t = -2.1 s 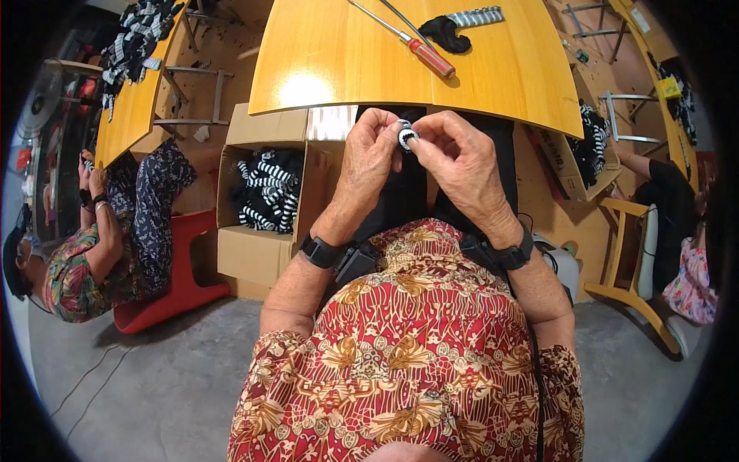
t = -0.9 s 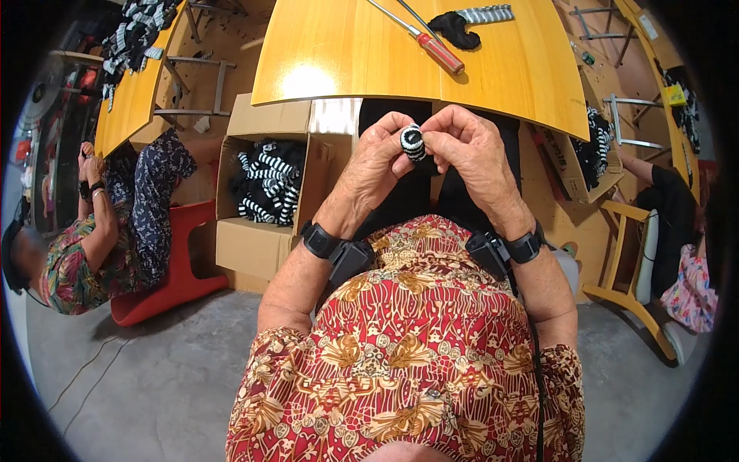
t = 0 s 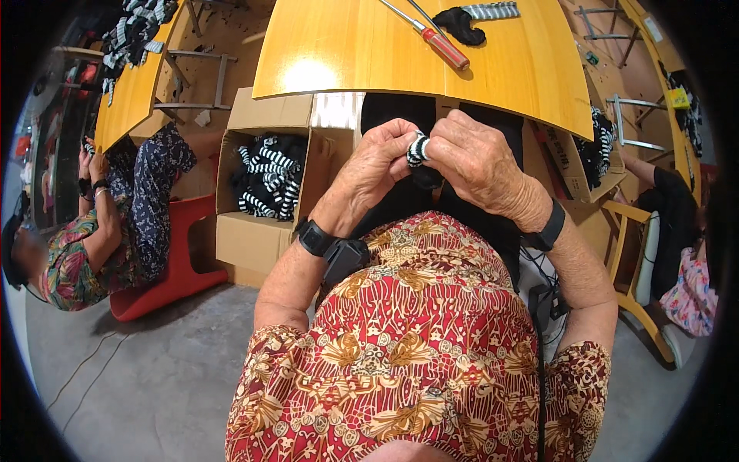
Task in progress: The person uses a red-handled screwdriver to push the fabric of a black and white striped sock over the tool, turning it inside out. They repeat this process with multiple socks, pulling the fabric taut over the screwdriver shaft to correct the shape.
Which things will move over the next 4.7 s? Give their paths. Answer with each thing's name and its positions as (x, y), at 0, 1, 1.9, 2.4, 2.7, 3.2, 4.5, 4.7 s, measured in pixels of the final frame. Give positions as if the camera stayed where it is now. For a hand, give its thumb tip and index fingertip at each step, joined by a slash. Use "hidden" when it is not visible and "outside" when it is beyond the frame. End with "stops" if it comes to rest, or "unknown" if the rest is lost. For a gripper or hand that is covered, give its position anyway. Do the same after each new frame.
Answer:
black and white striped sock: (421, 156) (428, 131) (441, 132) (440, 126) (434, 132) (430, 137) (422, 136) (419, 145)
left hand: (417, 130)/(421, 136) (421, 123)/(416, 119) (426, 140)/(423, 126) (423, 120)/(419, 116) (421, 121)/(418, 110) (421, 133)/(413, 129) (416, 122)/(413, 117) (417, 126)/(415, 123)
right hand: (435, 157)/(428, 149) (441, 141)/(438, 139) (454, 145)/(455, 141) (452, 130)/(455, 133) (449, 128)/(451, 131) (447, 142)/(444, 135) (427, 152)/(432, 149) (423, 162)/(429, 164)

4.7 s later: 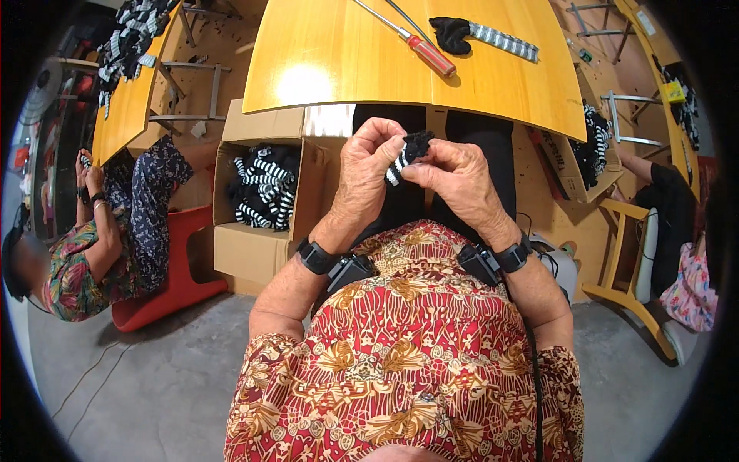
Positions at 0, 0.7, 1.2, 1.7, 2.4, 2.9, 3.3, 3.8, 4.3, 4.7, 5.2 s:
black and white striped sock: (405, 156) (426, 151) (423, 148) (410, 137) (418, 140) (417, 144) (412, 142) (417, 152) (422, 146) (410, 137) (414, 140)
left hand: (402, 137)/(401, 133) (415, 151)/(424, 140) (410, 132)/(418, 129) (396, 134)/(396, 130) (397, 140)/(393, 137) (407, 146)/(405, 140) (402, 140)/(398, 135) (408, 142)/(411, 144) (416, 154)/(412, 144) (401, 134)/(399, 131) (411, 138)/(407, 134)
right hand: (410, 173)/(416, 174) (447, 144)/(448, 139) (439, 133)/(436, 139) (433, 144)/(436, 134) (433, 144)/(436, 142) (429, 150)/(429, 146) (431, 150)/(434, 149) (429, 149)/(432, 148) (435, 142)/(436, 147) (429, 135)/(430, 138) (428, 135)/(427, 140)

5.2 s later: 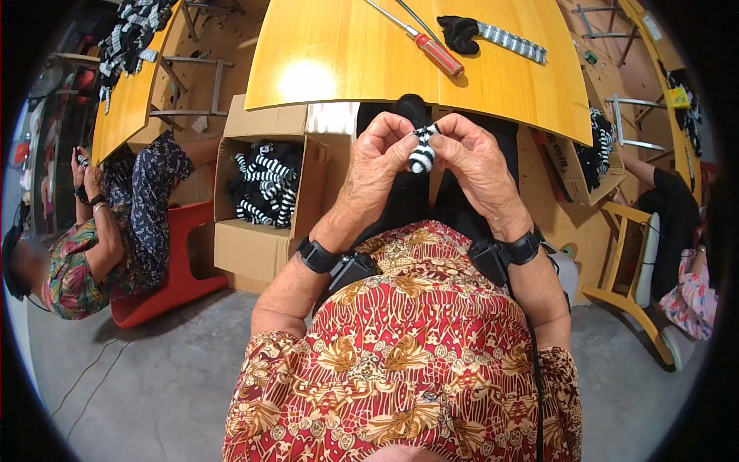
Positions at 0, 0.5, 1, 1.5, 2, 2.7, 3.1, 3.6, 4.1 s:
black and white striped sock: (419, 140) (427, 142) (418, 141) (425, 146) (419, 170) (418, 155) (423, 144) (423, 140) (416, 143)
right hand: (434, 135)/(432, 140) (435, 124)/(434, 135) (433, 128)/(433, 139) (439, 127)/(441, 130) (431, 160)/(431, 158) (431, 157)/(433, 154) (433, 150)/(428, 144) (433, 137)/(436, 139) (436, 145)/(432, 135)

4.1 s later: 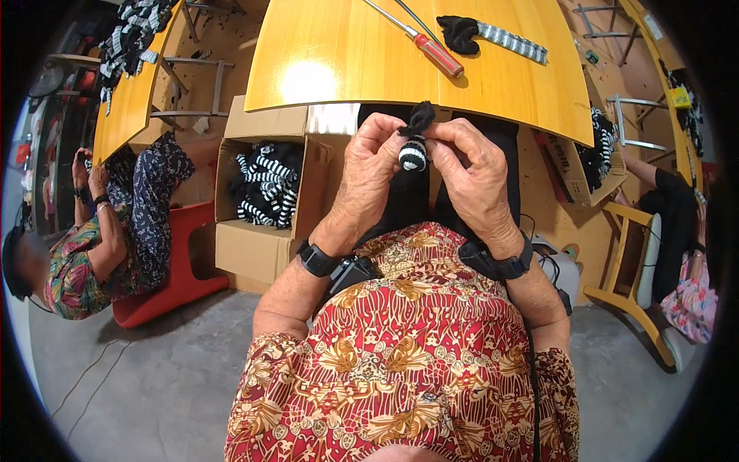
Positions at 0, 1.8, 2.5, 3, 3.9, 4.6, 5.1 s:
black and white striped sock: (415, 141) (421, 152) (418, 141) (423, 141) (435, 140) (424, 136) (358, 112)
left hand: (401, 135)/(404, 127) (402, 153)/(413, 156) (400, 133)/(404, 124) (414, 133)/(416, 138) (428, 131)/(433, 136) (438, 153)/(428, 108) (347, 93)/(372, 94)
right hand: (435, 144)/(430, 133) (432, 148)/(430, 147) (434, 145)/(434, 144) (451, 136)/(454, 126) (452, 142)/(454, 135) (441, 134)/(436, 142) (439, 60)/(438, 41)

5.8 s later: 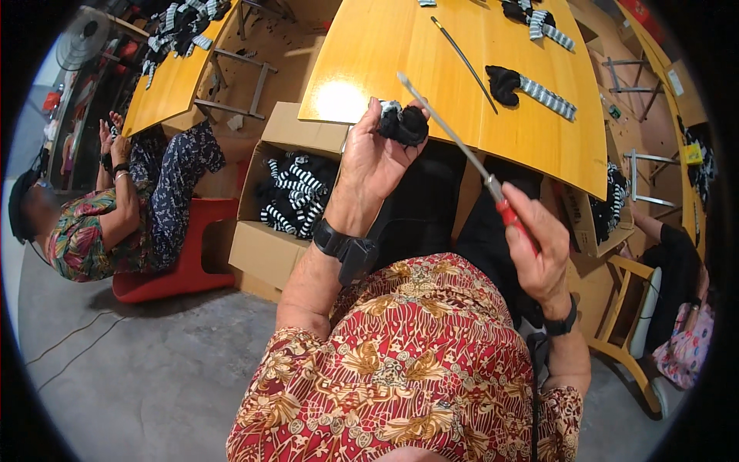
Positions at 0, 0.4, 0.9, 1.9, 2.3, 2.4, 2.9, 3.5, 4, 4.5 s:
black and white striped sock: (402, 122) (402, 114) (413, 121) (429, 123) (449, 114) (449, 122) (448, 124) (456, 126) (452, 124) (457, 120)
red-handled screwdriver: (491, 182) (480, 211) (488, 209) (490, 215) (486, 205) (480, 206) (478, 202) (479, 201) (483, 204) (489, 203)
left hand: (369, 102)/(400, 102) (366, 94)/(406, 89) (378, 101)/(416, 99) (409, 108)/(442, 114) (434, 100)/(455, 115) (436, 111)/(456, 128) (443, 130)/(440, 119) (448, 124)/(440, 115) (433, 119)/(434, 112) (432, 115)/(436, 114)
right hand: (513, 223)/(510, 184) (507, 253)/(502, 217) (512, 253)/(508, 217) (514, 258)/(511, 222) (498, 243)/(507, 194) (491, 239)/(494, 192) (485, 235)/(484, 192) (488, 233)/(485, 195) (489, 236)/(492, 198) (494, 240)/(499, 198)

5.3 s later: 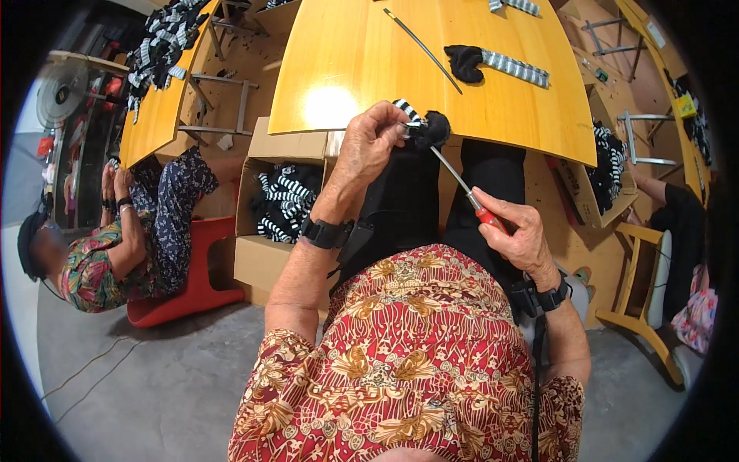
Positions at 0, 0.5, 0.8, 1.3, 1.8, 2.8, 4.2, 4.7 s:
black and white striped sock: (423, 125) (402, 122) (389, 114) (364, 142) (340, 126) (344, 130) (384, 115) (395, 54)
red-handled screwdriver: (471, 196) (450, 186) (434, 177) (418, 194) (420, 211) (430, 213) (457, 204) (484, 173)
left hand: (405, 126)/(406, 125) (419, 165)/(420, 161) (415, 174)/(417, 170) (310, 115)/(334, 87) (296, 103)/(311, 96) (307, 117)/(316, 102) (358, 89)/(367, 75) (413, 42)/(398, 28)
right hand: (487, 228)/(477, 190) (471, 228)/(460, 185) (448, 215)/(441, 169) (437, 229)/(426, 191) (449, 248)/(434, 209) (455, 249)/(442, 217) (477, 237)/(471, 204) (499, 220)/(499, 183)

